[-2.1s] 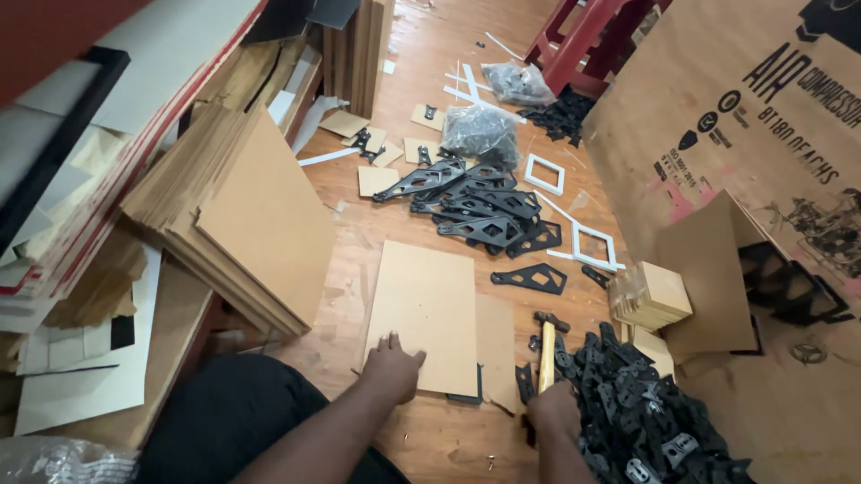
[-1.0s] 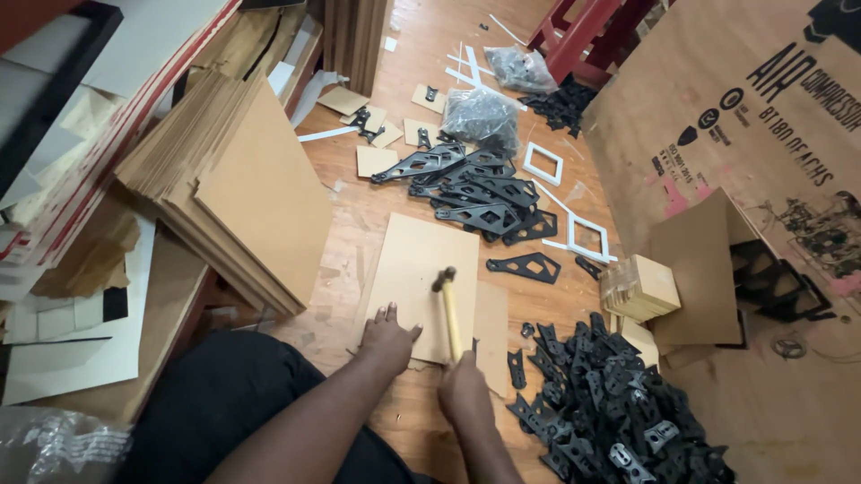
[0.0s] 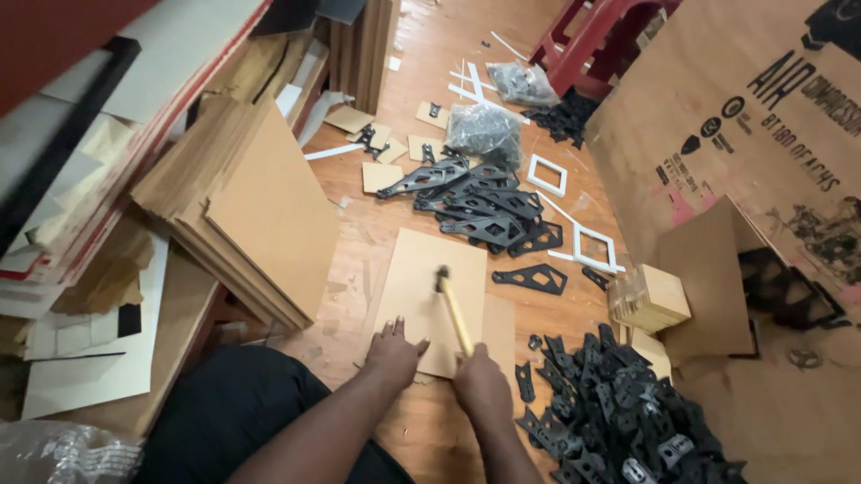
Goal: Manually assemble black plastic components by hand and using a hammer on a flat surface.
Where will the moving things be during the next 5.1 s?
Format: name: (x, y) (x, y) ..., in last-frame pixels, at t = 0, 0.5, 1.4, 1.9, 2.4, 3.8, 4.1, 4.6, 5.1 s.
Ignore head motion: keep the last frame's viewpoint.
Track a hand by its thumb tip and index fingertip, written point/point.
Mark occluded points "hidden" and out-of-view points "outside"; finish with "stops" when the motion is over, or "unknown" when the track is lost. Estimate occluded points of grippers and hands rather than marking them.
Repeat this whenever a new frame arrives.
wooden-handled hammer: (457, 320) (529, 341) stops
tan MDF backing board: (430, 301) (426, 318) (615, 243) (722, 266) (692, 252) stops
tan MDF backing board: (274, 207) (274, 207) (274, 207) (274, 207) (274, 207) (438, 291) (435, 299) (445, 288) (438, 272)
black plastic kite-shaped stand: (533, 278) (533, 278) (533, 278) (533, 278) (533, 278) (533, 278) (533, 278) (532, 250) (448, 336)
left hand: (406, 355)/(428, 334) (396, 379)/(420, 359) (426, 395)/(430, 350) unknown
right hand: (464, 355)/(478, 358) (485, 371)/(486, 362) (637, 305)/(653, 291) (766, 297)/(781, 289) (695, 286)/(732, 281) (576, 319)/(578, 330) (529, 272)/(531, 268) (536, 233)/(536, 230) (488, 284)/(490, 276)

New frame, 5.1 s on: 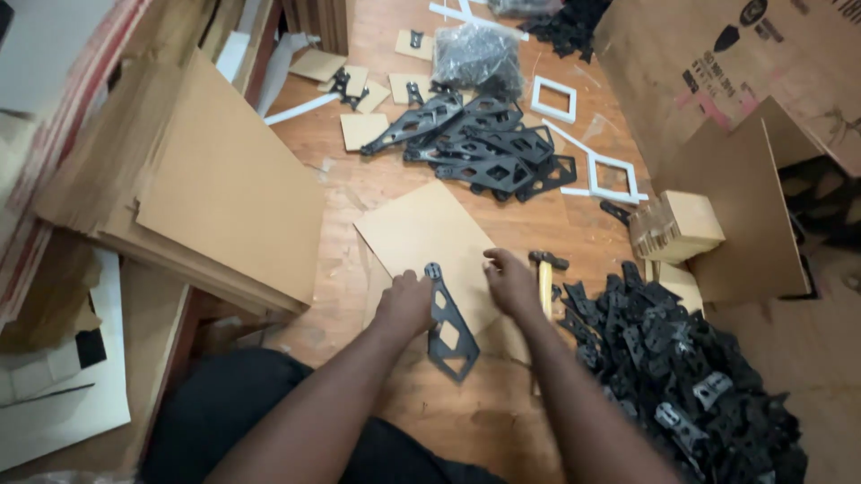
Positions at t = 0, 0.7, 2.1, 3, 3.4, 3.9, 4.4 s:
black plastic kite-shaped stand: (448, 327) (450, 317) (449, 312) (447, 310) (450, 309) (442, 292) (440, 283)
left hand: (429, 316)/(424, 295) (435, 332)/(423, 312) (436, 319)/(427, 306) (438, 322)/(426, 309) (434, 315)/(446, 293) (441, 323)/(439, 321) (452, 326)/(448, 319)
right hand: (487, 264)/(488, 254) (510, 405)/(515, 397) (475, 323)/(486, 337) (467, 335)/(477, 341) (486, 300)/(486, 297) (452, 253)/(453, 256) (437, 247)/(445, 253)

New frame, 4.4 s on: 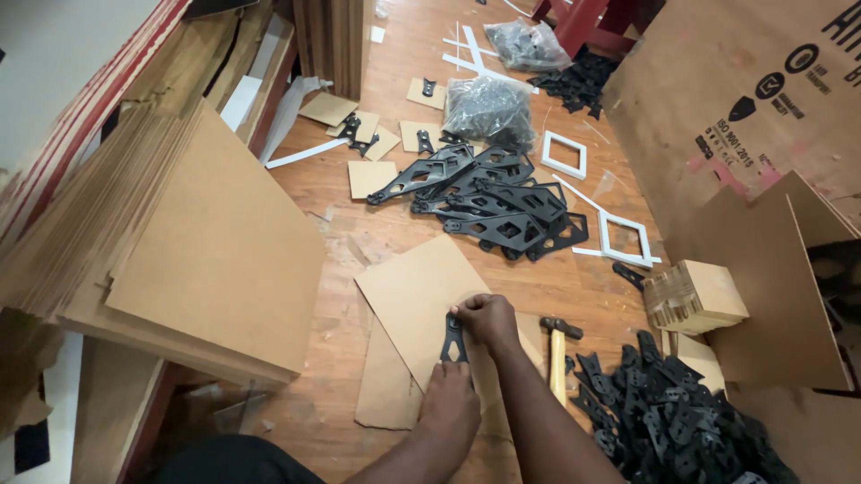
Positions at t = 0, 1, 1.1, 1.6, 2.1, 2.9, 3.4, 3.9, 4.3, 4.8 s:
right hand: (452, 309)/(459, 315) (447, 312)/(457, 312) (452, 313)/(457, 311) (454, 309)/(459, 305) (460, 314)/(461, 305) (460, 313)/(463, 308) (457, 308)/(459, 303) (545, 391)/(572, 387) (482, 336)/(471, 316) (475, 332)/(460, 310)

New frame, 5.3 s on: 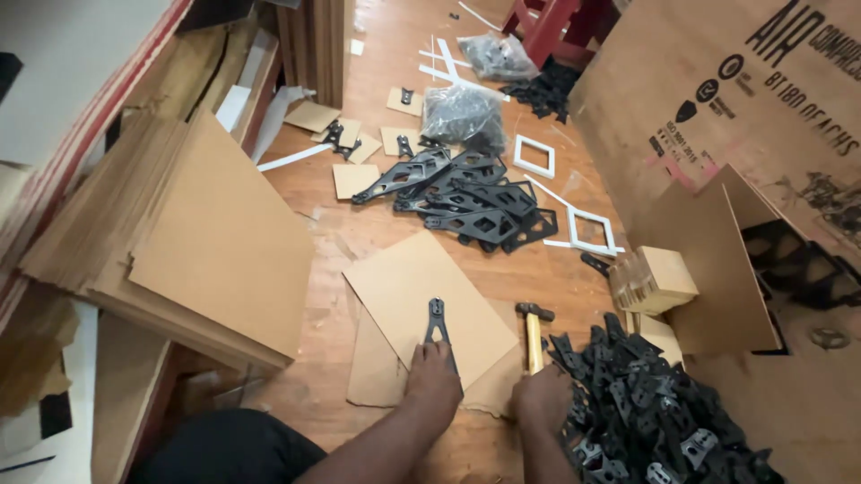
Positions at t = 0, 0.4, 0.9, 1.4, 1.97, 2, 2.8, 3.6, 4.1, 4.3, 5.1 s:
wooden-handled hammer: (535, 359) (489, 337) (485, 314) (489, 288) (509, 278) (494, 295) (512, 326) (535, 364) stops
black plastic kite-shaped stand: (437, 340) (436, 348) (434, 351) (436, 347) (435, 349) (435, 349) (438, 339) (450, 370) (445, 356) stops
left hand: (446, 391)/(438, 381) (442, 397)/(442, 361) (439, 391)/(444, 358) (442, 390)/(445, 355) (439, 385)/(444, 354) (438, 384)/(444, 354) (436, 383)/(444, 350) (439, 383)/(426, 379) (428, 369)/(425, 370) stops
right hand: (528, 374)/(549, 374) (492, 346)/(492, 331) (488, 330)/(486, 313) (488, 314)/(496, 291) (494, 330)/(511, 299) (489, 342)/(507, 310) (509, 354)/(522, 336) (506, 474)/(516, 462) (456, 302)/(457, 300) (447, 301)/(449, 298) (446, 313)/(445, 309)

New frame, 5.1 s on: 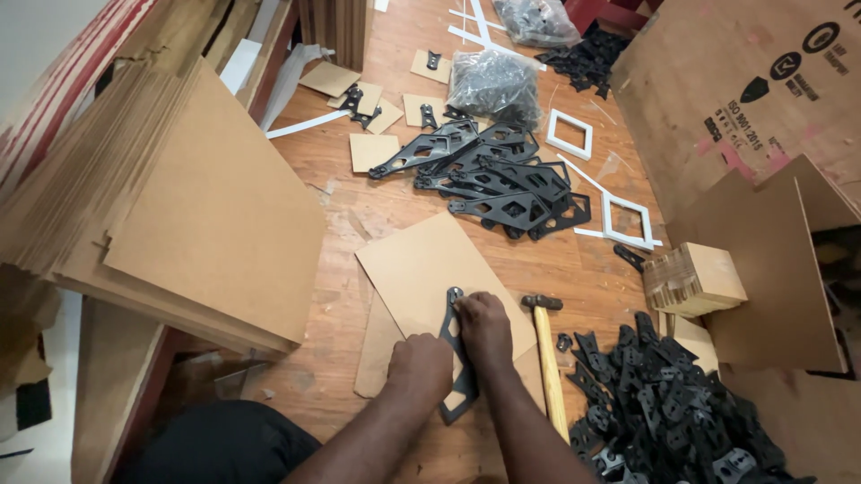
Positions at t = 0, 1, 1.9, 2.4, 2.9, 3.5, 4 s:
wooden-handled hammer: (550, 366) (550, 366) (543, 343) (546, 368) (546, 368) (542, 359) (499, 354)
black plastic kite-shaped stand: (457, 358) (460, 353) (450, 336) stops
left hand: (436, 367)/(435, 366) (440, 361)/(440, 360) (454, 377)/(449, 351) (446, 384)/(439, 360) (445, 383)/(441, 352) (444, 389)/(442, 359) (445, 391)/(445, 350)
right hand: (459, 307)/(459, 302) (467, 289)/(470, 292) (527, 333)/(552, 336) (449, 305)/(459, 305) (456, 310)/(452, 303) (526, 370)/(553, 366) (497, 348)/(483, 351)

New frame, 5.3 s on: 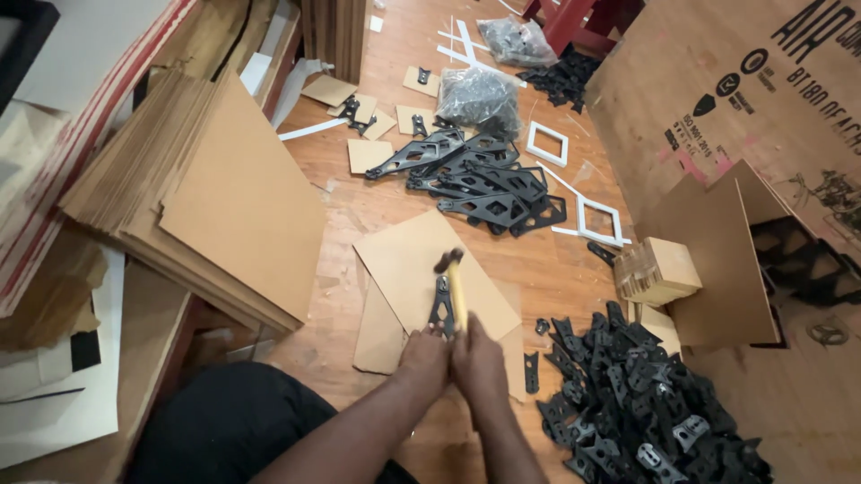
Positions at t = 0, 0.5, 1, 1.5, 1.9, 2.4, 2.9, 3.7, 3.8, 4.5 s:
wooden-handled hammer: (459, 307) (471, 291) (474, 286) (485, 283) (479, 292) (511, 305) (556, 387) stops
tan MDF backing board: (433, 282) (433, 282) (433, 282) (433, 282) (433, 282) (433, 282) (429, 292) (435, 287) (438, 288) (431, 257)
black plastic kite-shaped stand: (443, 320) (440, 322) (442, 324) (441, 323) (445, 322) (445, 325) (434, 346) (431, 337) (430, 337) (463, 305)
left hand: (443, 361)/(446, 338) (441, 359)/(444, 341) (444, 355)/(445, 342) (449, 352)/(449, 340) (448, 356)/(448, 347) (448, 352)/(448, 343) (388, 377)/(387, 364) (382, 376)/(386, 336) (381, 377)/(385, 338) (382, 390)/(385, 361)
right hand: (461, 329)/(471, 314) (470, 314)/(484, 300) (469, 317)/(479, 300) (479, 317)/(490, 298) (472, 331)/(484, 308) (510, 337)/(519, 321) (496, 342)/(505, 322) (508, 317)/(512, 319) (495, 331)/(504, 332) (472, 329)/(466, 333)

